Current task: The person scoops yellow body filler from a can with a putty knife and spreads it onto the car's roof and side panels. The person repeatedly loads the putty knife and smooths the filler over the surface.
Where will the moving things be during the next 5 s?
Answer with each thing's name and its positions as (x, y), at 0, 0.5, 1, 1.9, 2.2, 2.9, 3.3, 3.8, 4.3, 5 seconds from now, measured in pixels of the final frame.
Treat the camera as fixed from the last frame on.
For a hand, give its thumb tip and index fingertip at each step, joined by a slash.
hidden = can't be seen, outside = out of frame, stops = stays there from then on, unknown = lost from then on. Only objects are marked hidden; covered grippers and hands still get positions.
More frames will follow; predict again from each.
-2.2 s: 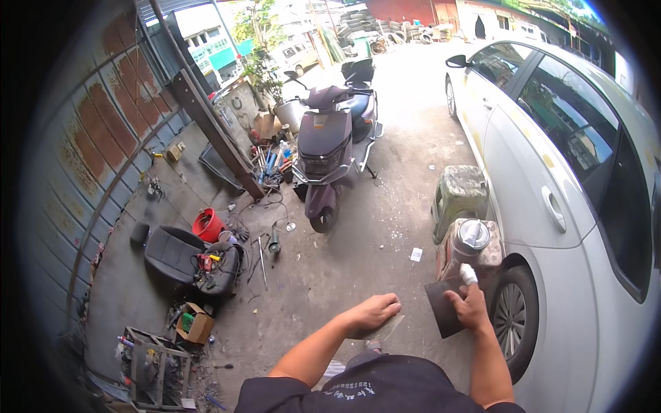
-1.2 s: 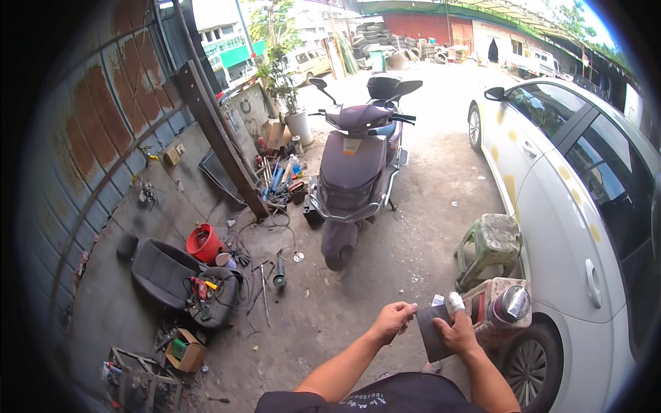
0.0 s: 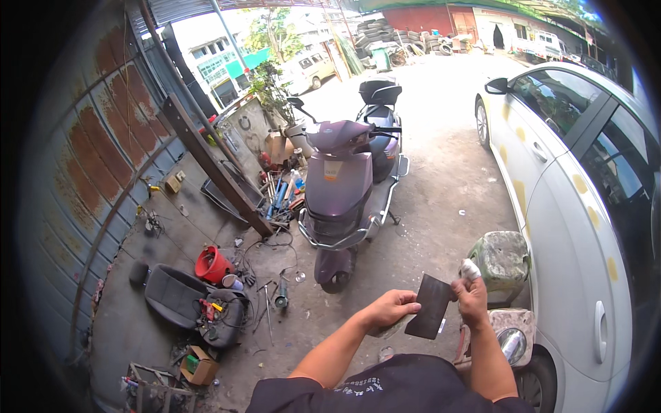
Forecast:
dark rectangular metal putty scraper: (430, 307) (387, 246) (368, 242) (374, 270) (379, 277) (385, 271) (385, 270) (369, 274) (372, 284) (372, 302)
gray rectangular metal putty scraper: (393, 328) (385, 289) (434, 278) (379, 310) (378, 307) (370, 300) (378, 288) (389, 284) (394, 272) (395, 268)
left hand: (420, 307)/(424, 308) (379, 250)/(378, 257) (357, 244)/(361, 238) (365, 261)/(385, 258) (370, 271)/(387, 269) (369, 264)/(390, 266) (372, 265)/(393, 267) (359, 267)/(381, 256) (366, 269)/(387, 265) (370, 298)/(382, 293)
right hand: (455, 280)/(464, 261) (393, 305)/(404, 265) (444, 272)/(457, 249) (375, 329)/(384, 288) (372, 328)/(383, 289) (370, 316)/(374, 291) (376, 301)/(382, 276) (388, 301)/(396, 278) (398, 294)/(396, 272) (398, 290)/(392, 274)

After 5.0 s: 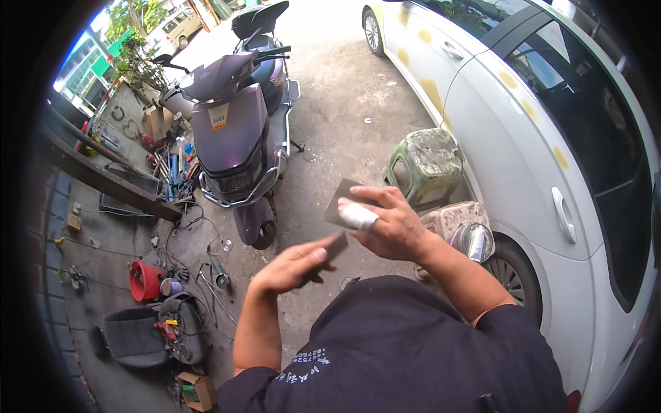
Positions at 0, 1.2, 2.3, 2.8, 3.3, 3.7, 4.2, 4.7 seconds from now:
dark rectangular metal putty scraper: (328, 253) (328, 220) (326, 223) (332, 223) (303, 224) (315, 206) (309, 201) (307, 222)
gray rectangular metal putty scraper: (346, 203) (345, 217) (362, 243) (377, 192) (360, 245) (337, 259) (331, 243) (358, 225)
left hand: (327, 251)/(333, 237) (324, 227)/(327, 203) (322, 223)/(323, 207) (329, 224)/(329, 212) (286, 208)/(315, 198) (298, 208)/(331, 208) (292, 209)/(327, 203) (276, 213)/(311, 196)
right hand: (358, 229)/(346, 212) (347, 234)/(343, 205) (360, 229)/(356, 202) (382, 174)/(388, 161) (365, 233)/(358, 192) (336, 242)/(322, 218) (327, 228)/(314, 208) (369, 215)/(363, 190)

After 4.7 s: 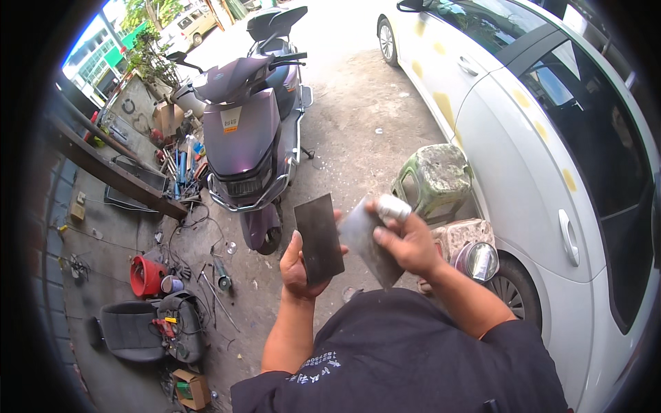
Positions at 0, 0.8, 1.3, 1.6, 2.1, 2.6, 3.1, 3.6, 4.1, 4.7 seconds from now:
dark rectangular metal putty scraper: (319, 239) (328, 251) (344, 258) (340, 266) (318, 245) (320, 251) (345, 261) (394, 253) (404, 242) (364, 170)
gray rectangular metal putty scraper: (370, 245) (375, 245) (374, 209) (355, 231) (388, 233) (385, 257) (387, 270) (446, 250) (483, 226) (430, 161)
left hand: (288, 228)/(324, 213) (341, 253)/(347, 223) (329, 247)/(356, 244) (325, 253)/(354, 253) (302, 240)/(321, 230) (325, 225)/(330, 247) (370, 240)/(372, 242) (423, 229)/(419, 231) (431, 218)/(422, 226) (375, 148)/(377, 160)
right hand: (381, 235)/(376, 209) (384, 234)/(370, 203) (386, 223)/(369, 203) (361, 245)/(350, 229) (388, 230)/(382, 212) (380, 254)/(389, 249) (384, 265)/(383, 245) (453, 248)/(462, 216) (490, 229)/(502, 209) (441, 162)/(453, 146)

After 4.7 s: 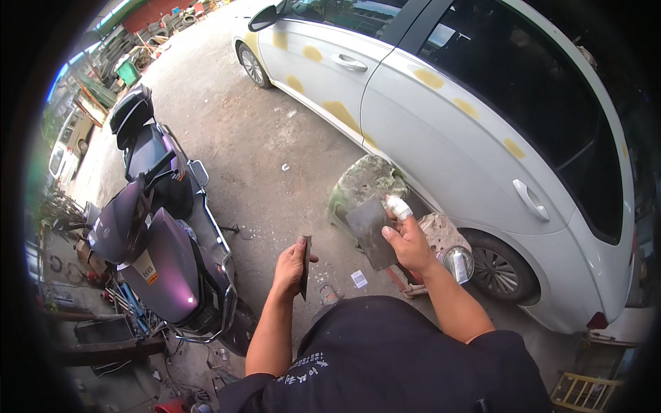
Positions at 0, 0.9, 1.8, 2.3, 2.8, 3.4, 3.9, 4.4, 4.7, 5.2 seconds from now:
dark rectangular metal putty scraper: (306, 267) (315, 212) (321, 242) (339, 257) (336, 275) (324, 253) (345, 253) (343, 253) (334, 244) (324, 243)
gray rectangular metal putty scraper: (373, 234) (376, 227) (386, 199) (379, 255) (389, 229) (379, 242) (357, 218) (353, 216) (353, 234) (376, 246)
left hand: (304, 240)/(312, 245) (309, 206)/(309, 195) (304, 207)/(315, 228) (357, 223)/(357, 223) (362, 241)/(356, 248) (330, 214)/(335, 217) (339, 216)/(340, 209) (337, 216)/(339, 209) (332, 203)/(332, 200) (335, 208)/(338, 206)
right hand: (386, 231)/(389, 201) (380, 227)/(378, 200) (390, 189)/(405, 185) (375, 248)/(390, 236) (396, 218)/(413, 217) (384, 232)/(399, 217) (357, 233)/(366, 226) (350, 234)/(358, 232) (349, 238)/(355, 238) (374, 253)/(381, 252)

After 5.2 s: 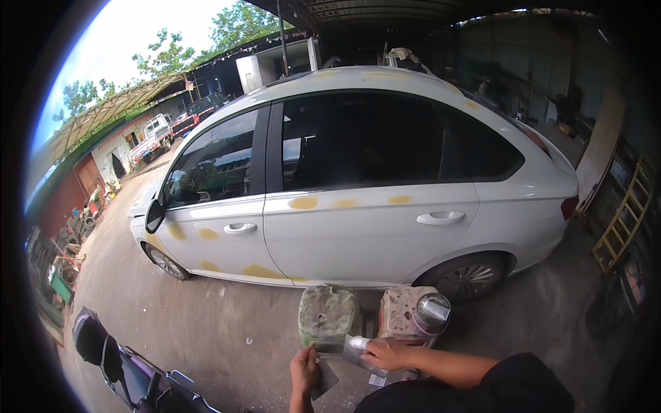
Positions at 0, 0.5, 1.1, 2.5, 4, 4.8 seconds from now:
dark rectangular metal putty scraper: (324, 378) (349, 368) hidden (425, 319) (365, 359) (376, 372)
gray rectangular metal putty scraper: (360, 353) (382, 354) (425, 320) (425, 284) (369, 320) (365, 346)
white hardener tube: (435, 309) (435, 309) (435, 309) (435, 309) (431, 308) (443, 291)
left hand: (312, 350)/(312, 348) (357, 343)/(358, 347) (398, 324)/(398, 333) (420, 299)/(420, 307) (370, 332)/(368, 327) (361, 349)/(358, 350)
right hand: (363, 358)/(367, 353) (387, 361)/(386, 350) (427, 314)/(425, 306) (435, 279)/(439, 263) (435, 316)/(437, 305) (442, 297)/(445, 287)

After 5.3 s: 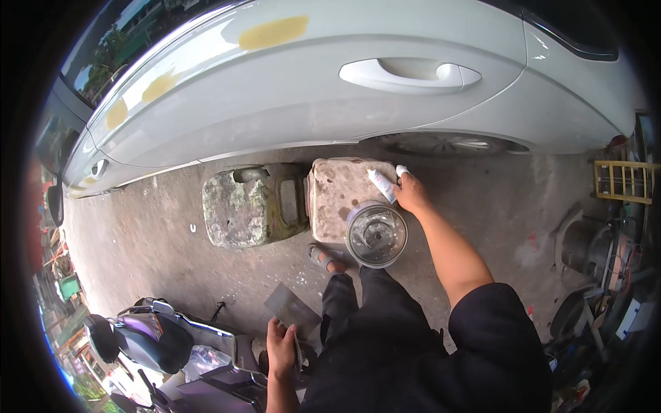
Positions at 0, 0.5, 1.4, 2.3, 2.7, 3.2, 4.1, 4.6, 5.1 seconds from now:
dark rectangular metal putty scraper: (299, 353) (296, 347) (296, 360) (284, 348) (292, 344) (338, 295) (353, 281) (348, 278) (334, 292)
gray rectangular metal putty scraper: (292, 311) (293, 303) (284, 319) (266, 298) (356, 233) (365, 235) (376, 237) (372, 233) (406, 239)
round metal can lid: (376, 233) (376, 234) (311, 170) (336, 188) stops
left hand: (292, 326)/(284, 316) (291, 319)/(293, 320) (285, 332)/(286, 335) (271, 312)/(277, 311) (280, 305)/(289, 315) (340, 270)/(344, 270) (358, 255)/(356, 260) (353, 255)/(352, 259) (335, 268)/(343, 276)
right hand: (392, 187)/(400, 176) (404, 219)/(408, 213) (334, 175)/(332, 166) (287, 318)/(279, 290) (370, 250)/(364, 232) (378, 229)/(376, 223) (367, 231)/(365, 225) (375, 233)/(370, 229) (418, 249)/(409, 228)

